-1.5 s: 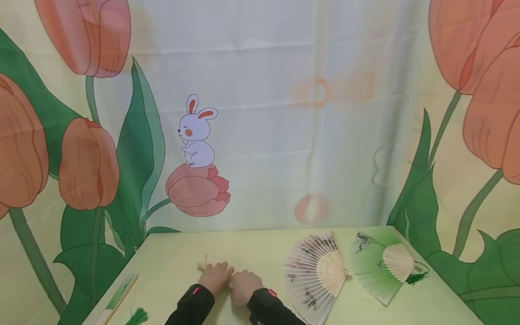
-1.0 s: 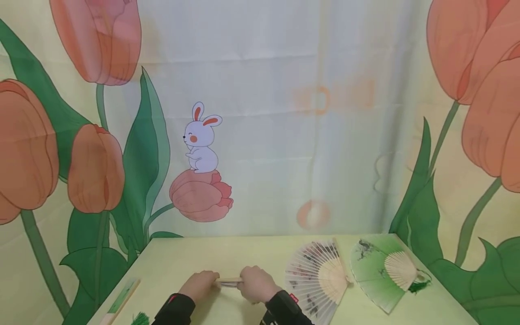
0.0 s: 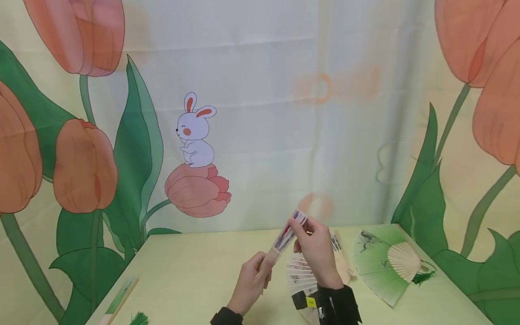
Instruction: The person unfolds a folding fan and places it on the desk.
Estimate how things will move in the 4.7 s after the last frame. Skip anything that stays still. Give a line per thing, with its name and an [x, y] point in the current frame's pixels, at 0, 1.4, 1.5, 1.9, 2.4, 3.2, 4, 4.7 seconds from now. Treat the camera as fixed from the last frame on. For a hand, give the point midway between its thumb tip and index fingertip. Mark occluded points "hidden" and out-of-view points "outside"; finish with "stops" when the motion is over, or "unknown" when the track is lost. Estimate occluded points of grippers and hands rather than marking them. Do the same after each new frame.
white folding fan with red blossoms: [284, 238] [285, 218] [284, 216] [281, 215] [279, 211] [280, 208] [273, 203] [273, 201]
left hand: [273, 259] [281, 236] [281, 236] [277, 235] [275, 233] [273, 231] [267, 229] [266, 228]
right hand: [287, 222] [281, 227] [282, 226] [282, 225] [284, 224] [290, 219] [292, 217] [298, 215]

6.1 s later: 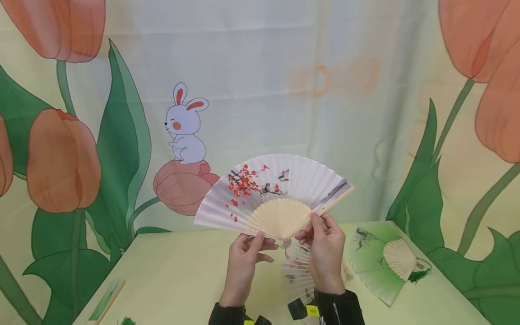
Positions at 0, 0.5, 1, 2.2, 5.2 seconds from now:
white folding fan with red blossoms: [276, 197] [275, 193] [267, 192] [277, 207] [239, 280]
left hand: [265, 230] [262, 228] [255, 226] [227, 231] [180, 317]
right hand: [308, 211] [308, 214] [300, 219] [311, 223] [263, 248]

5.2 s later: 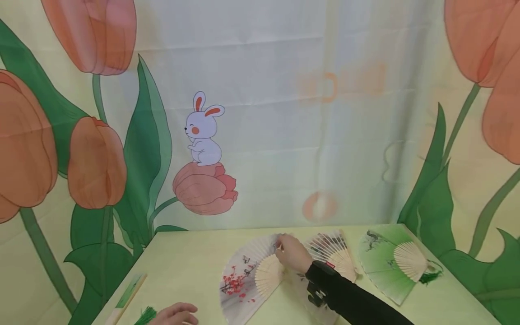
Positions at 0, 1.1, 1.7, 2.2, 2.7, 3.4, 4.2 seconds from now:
green folding fan with tassel: [127, 299] hidden hidden [147, 294] [187, 277] [229, 251] [266, 223]
right hand: [275, 246] [195, 303] [182, 302] [171, 297] [177, 298] [219, 267] [261, 236]

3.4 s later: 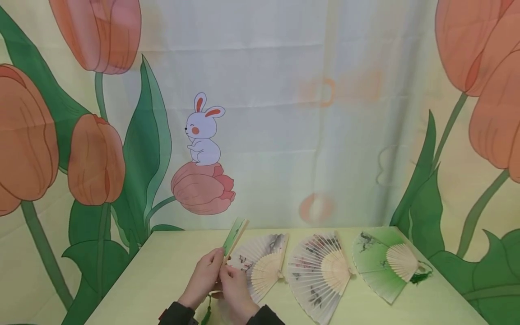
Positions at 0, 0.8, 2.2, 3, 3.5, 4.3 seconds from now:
green folding fan with tassel: [227, 247] [264, 219] [275, 209] [274, 206] [274, 206] [273, 202]
left hand: [226, 250] [261, 226] [260, 226] [251, 221] [241, 217] [231, 216]
right hand: [217, 265] [259, 233] [290, 222] [299, 222] [303, 221] [308, 220]

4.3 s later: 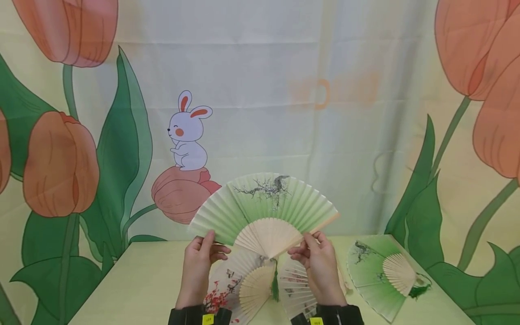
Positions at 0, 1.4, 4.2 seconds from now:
green folding fan with tassel: [265, 214] [269, 219] [169, 287]
left hand: [218, 228] [219, 228] [145, 298]
right hand: [303, 232] [314, 235] [234, 247]

